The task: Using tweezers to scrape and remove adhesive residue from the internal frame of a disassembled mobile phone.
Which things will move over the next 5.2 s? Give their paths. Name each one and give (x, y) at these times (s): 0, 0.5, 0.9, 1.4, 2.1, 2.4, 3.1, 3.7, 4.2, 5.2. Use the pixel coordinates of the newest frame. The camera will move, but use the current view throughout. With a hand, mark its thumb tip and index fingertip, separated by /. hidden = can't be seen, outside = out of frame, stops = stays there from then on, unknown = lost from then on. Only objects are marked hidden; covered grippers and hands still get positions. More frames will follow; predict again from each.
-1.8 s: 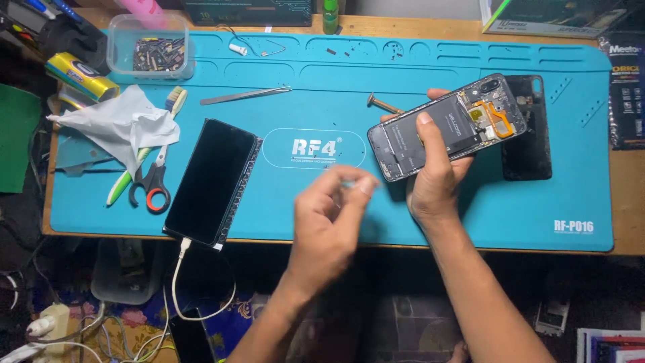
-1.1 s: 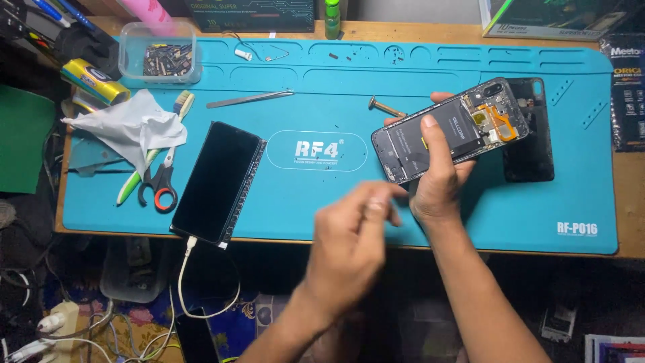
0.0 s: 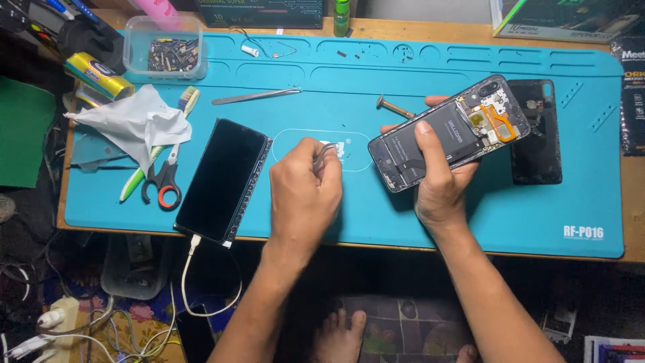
opened phone with exposed battery: (450, 133) (450, 134) (453, 134) (456, 136) (454, 133) (454, 133) (454, 134) (464, 136) (455, 139) (451, 137)
curved-tip metal tweezers: (321, 156) (339, 178) (344, 181) (356, 189) (363, 199) (364, 199) (364, 194) (362, 198) (357, 191) (351, 181)
left hand: (326, 155)/(330, 161) (360, 166)/(371, 165) (363, 172)/(371, 169) (374, 183)/(379, 171) (380, 191)/(390, 183) (381, 193)/(390, 184) (379, 187)/(391, 187) (380, 191)/(393, 182) (373, 177)/(380, 183) (368, 167)/(373, 151)
right hand: (405, 126)/(433, 103) (415, 123)/(437, 101) (419, 124)/(435, 102) (422, 124)/(437, 103) (408, 126)/(435, 106) (409, 125)/(437, 105) (410, 126)/(437, 107) (425, 125)/(451, 106) (421, 130)/(448, 110) (425, 133)/(444, 111)

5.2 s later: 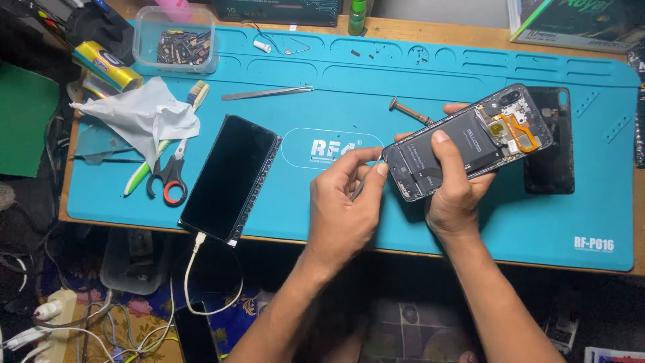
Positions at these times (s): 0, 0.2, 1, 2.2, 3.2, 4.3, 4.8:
curved-tip metal tweezers: (362, 183) (359, 180) (358, 178) (354, 178) (349, 167) (350, 169) (352, 161)
left hand: (380, 169)/(385, 153) (377, 167)/(385, 154) (376, 168)/(385, 151) (382, 167)/(384, 159) (370, 163)/(371, 159) (372, 161)/(372, 158) (367, 157)/(372, 165)
right hand: (440, 137)/(460, 115) (438, 136)/(458, 114) (437, 137)/(457, 113) (424, 141)/(444, 121) (416, 150)/(452, 120) (424, 148)/(458, 120) (410, 144)/(448, 118)

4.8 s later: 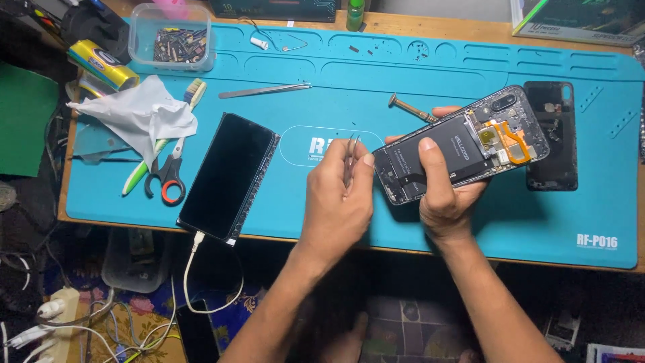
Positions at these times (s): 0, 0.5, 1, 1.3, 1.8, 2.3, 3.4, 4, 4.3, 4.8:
opened phone with exposed battery: (461, 146) (470, 142) (467, 149) (470, 149) (468, 154) (474, 162) (479, 166) (483, 143) (494, 148) (501, 147)
curved-tip metal tweezers: (350, 159) (332, 167) (356, 174) (361, 178) (364, 178) (368, 176) (365, 170) (374, 184) (457, 325) (434, 358)
left hand: (365, 155)/(370, 163) (352, 152)/(362, 168) (372, 170)/(377, 155) (376, 174)/(381, 158) (379, 175)/(384, 157) (384, 174)/(389, 155) (386, 159)/(390, 150) (393, 177)/(394, 172) (505, 336)/(486, 291) (390, 323)/(382, 311)
right hand: (408, 142)/(447, 115) (419, 135)/(458, 112) (425, 142)/(460, 118) (431, 140)/(469, 118) (428, 142)/(465, 119) (433, 142)/(475, 118) (440, 147)/(488, 126) (453, 129)/(474, 110) (474, 132)/(493, 114) (481, 132)/(501, 114)

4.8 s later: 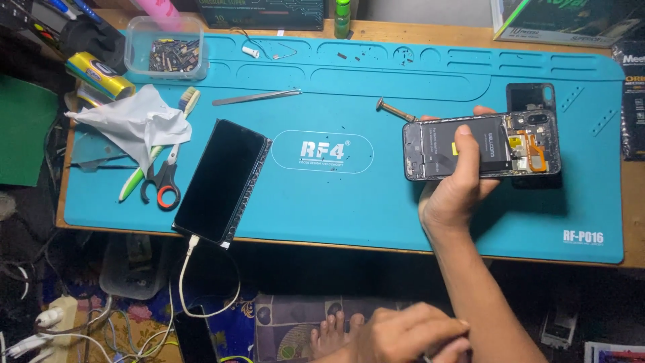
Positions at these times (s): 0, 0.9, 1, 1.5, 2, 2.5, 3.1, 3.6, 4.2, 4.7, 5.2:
opened phone with exposed battery: (482, 145) (455, 147) (453, 147) (447, 150) (442, 147) (441, 147) (448, 141) (380, 159) (390, 193) (398, 184) (392, 180)
curved-tip metal tweezers: (428, 357) (334, 176) (335, 176) (333, 174) (326, 171) (318, 174) (343, 191) (291, 164) (309, 170) (329, 183) (333, 173)
left hand: (384, 323)/(376, 312) (378, 180)/(373, 167) (372, 178)/(371, 168) (358, 172)/(365, 175) (345, 160)/(359, 176) (351, 163)/(351, 171) (357, 190)/(368, 176) (308, 145)/(314, 165) (322, 157)/(335, 143) (345, 167)/(348, 146) (352, 160)/(358, 141)
right hand: (462, 131)/(481, 113) (423, 137)/(445, 115) (423, 138)/(445, 116) (407, 144)/(441, 120) (411, 145)/(436, 118) (426, 144)/(431, 117) (422, 126)/(436, 105) (486, 165)/(400, 135) (386, 170)/(357, 188) (397, 165)/(362, 177) (385, 160)/(381, 169)

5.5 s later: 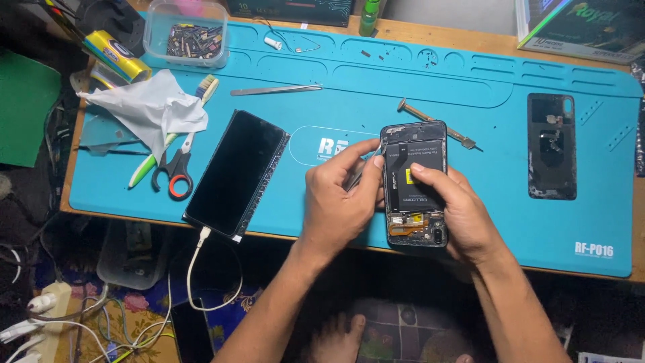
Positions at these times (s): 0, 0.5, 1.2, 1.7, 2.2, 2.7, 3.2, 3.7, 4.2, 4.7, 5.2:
right hand: (406, 164)/(402, 174) (405, 168)/(401, 179) (408, 168)/(412, 180) (405, 167)/(410, 180) (407, 170)/(403, 180) (408, 169)/(402, 180) (407, 169)/(400, 181) (406, 170)/(399, 184) (402, 165)/(389, 180) (400, 170)/(388, 187) (406, 169)/(394, 186)

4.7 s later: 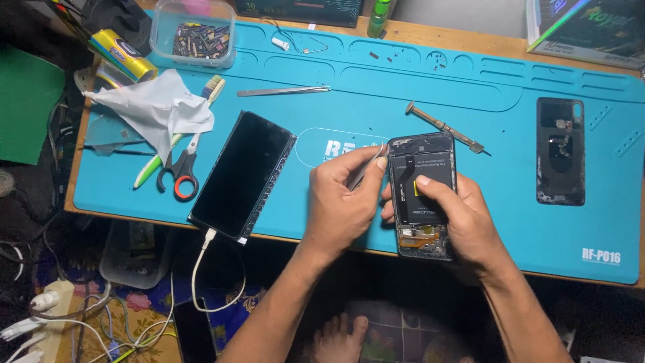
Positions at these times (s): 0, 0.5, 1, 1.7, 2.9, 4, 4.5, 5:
left hand: (382, 161)/(393, 147) (383, 164)/(392, 147) (382, 162)/(394, 149) (378, 166)/(385, 147) (387, 165)/(397, 148) (390, 165)/(401, 148) (385, 166)/(392, 156) (384, 165)/(392, 163)
right hand: (409, 174)/(396, 191) (415, 173)/(403, 190) (415, 176)/(402, 192) (416, 176)/(405, 188) (414, 179)/(396, 189) (419, 175)/(403, 190) (425, 177)/(403, 191) (423, 180)/(405, 195)

